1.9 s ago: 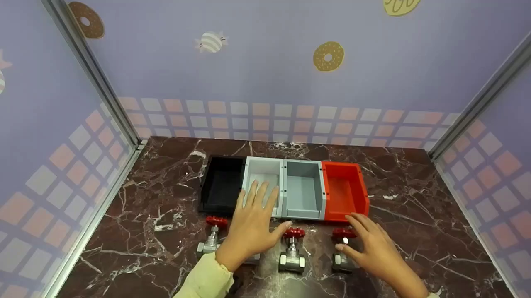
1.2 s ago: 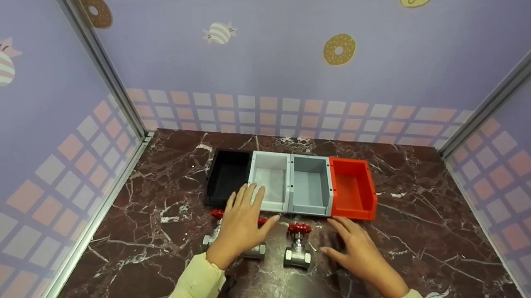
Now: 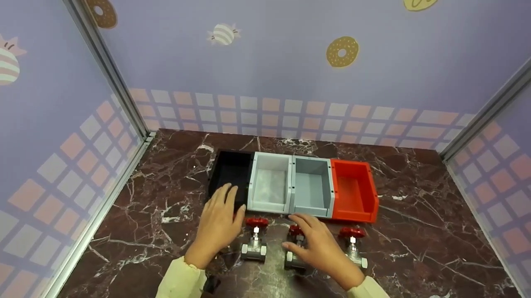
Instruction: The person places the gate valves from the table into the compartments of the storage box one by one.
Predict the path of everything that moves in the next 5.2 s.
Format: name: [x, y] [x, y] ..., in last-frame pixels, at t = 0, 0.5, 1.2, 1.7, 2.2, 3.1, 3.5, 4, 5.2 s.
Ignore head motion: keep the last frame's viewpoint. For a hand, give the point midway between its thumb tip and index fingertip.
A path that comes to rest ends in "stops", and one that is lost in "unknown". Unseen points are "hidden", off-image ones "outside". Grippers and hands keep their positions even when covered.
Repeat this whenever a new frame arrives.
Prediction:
left hand: [238, 192] [231, 189] [223, 186] [218, 182] [215, 181] [209, 180] stops
right hand: [283, 226] [269, 225] [248, 228] [239, 228] [233, 229] [226, 230] [221, 231] [216, 231] [217, 232]

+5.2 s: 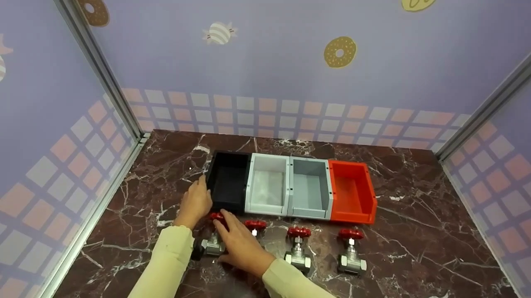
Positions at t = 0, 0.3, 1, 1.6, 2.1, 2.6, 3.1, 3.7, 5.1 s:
metal gate valve with red handwheel: [215, 236] [215, 236] [214, 236] [216, 236] [217, 234] [219, 228] [220, 222] [222, 216] [224, 201]
right hand: [214, 235] [213, 237] [214, 235] [217, 236] [219, 234] [220, 230] [222, 224] [224, 218] [224, 204]

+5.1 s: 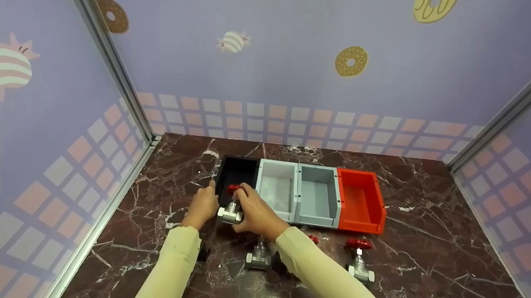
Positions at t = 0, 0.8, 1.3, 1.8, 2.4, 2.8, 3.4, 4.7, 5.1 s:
metal gate valve with red handwheel: [232, 206] [232, 200] [233, 197] [234, 194] [233, 191] stops
right hand: [232, 209] [233, 202] [233, 200] [234, 196] [234, 193] [235, 191] [235, 188] stops

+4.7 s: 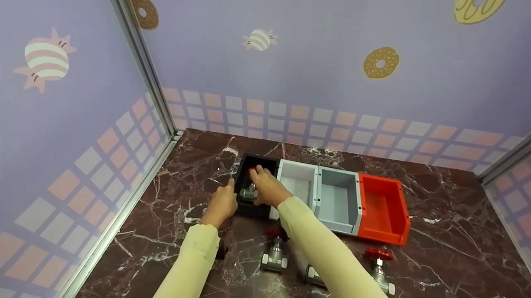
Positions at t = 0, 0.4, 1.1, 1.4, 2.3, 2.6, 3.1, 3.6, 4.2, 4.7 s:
left hand: [233, 184] [233, 184] [233, 184] [233, 184] [233, 184] [232, 184] [233, 181] [244, 178] [257, 188] [265, 191]
right hand: [250, 186] [250, 186] [251, 185] [252, 185] [248, 185] [249, 186] [252, 189] [262, 195] [271, 205] [273, 218]

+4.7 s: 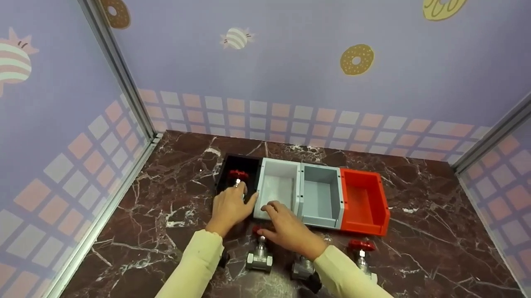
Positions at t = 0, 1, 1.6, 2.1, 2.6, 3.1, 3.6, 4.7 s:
metal gate valve with red handwheel: [261, 250] [261, 250] [261, 250] [261, 250] [260, 249] [261, 249] [264, 246] [273, 233]
right hand: [257, 217] [260, 240] [258, 249] [256, 247] [258, 247] [259, 246] [262, 243] [270, 228]

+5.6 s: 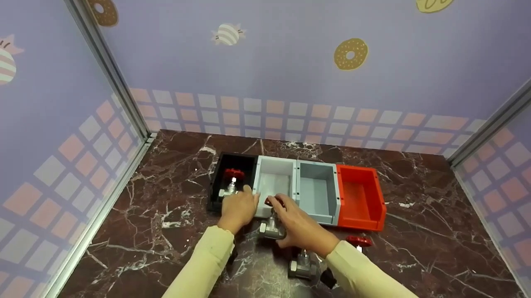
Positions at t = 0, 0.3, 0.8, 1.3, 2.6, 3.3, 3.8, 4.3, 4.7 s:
metal gate valve with red handwheel: [272, 221] [272, 218] [273, 215] [272, 212] [272, 203] [272, 199] [272, 194] stops
right hand: [270, 216] [270, 214] [270, 211] [269, 208] [270, 199] [269, 195] [269, 191] stops

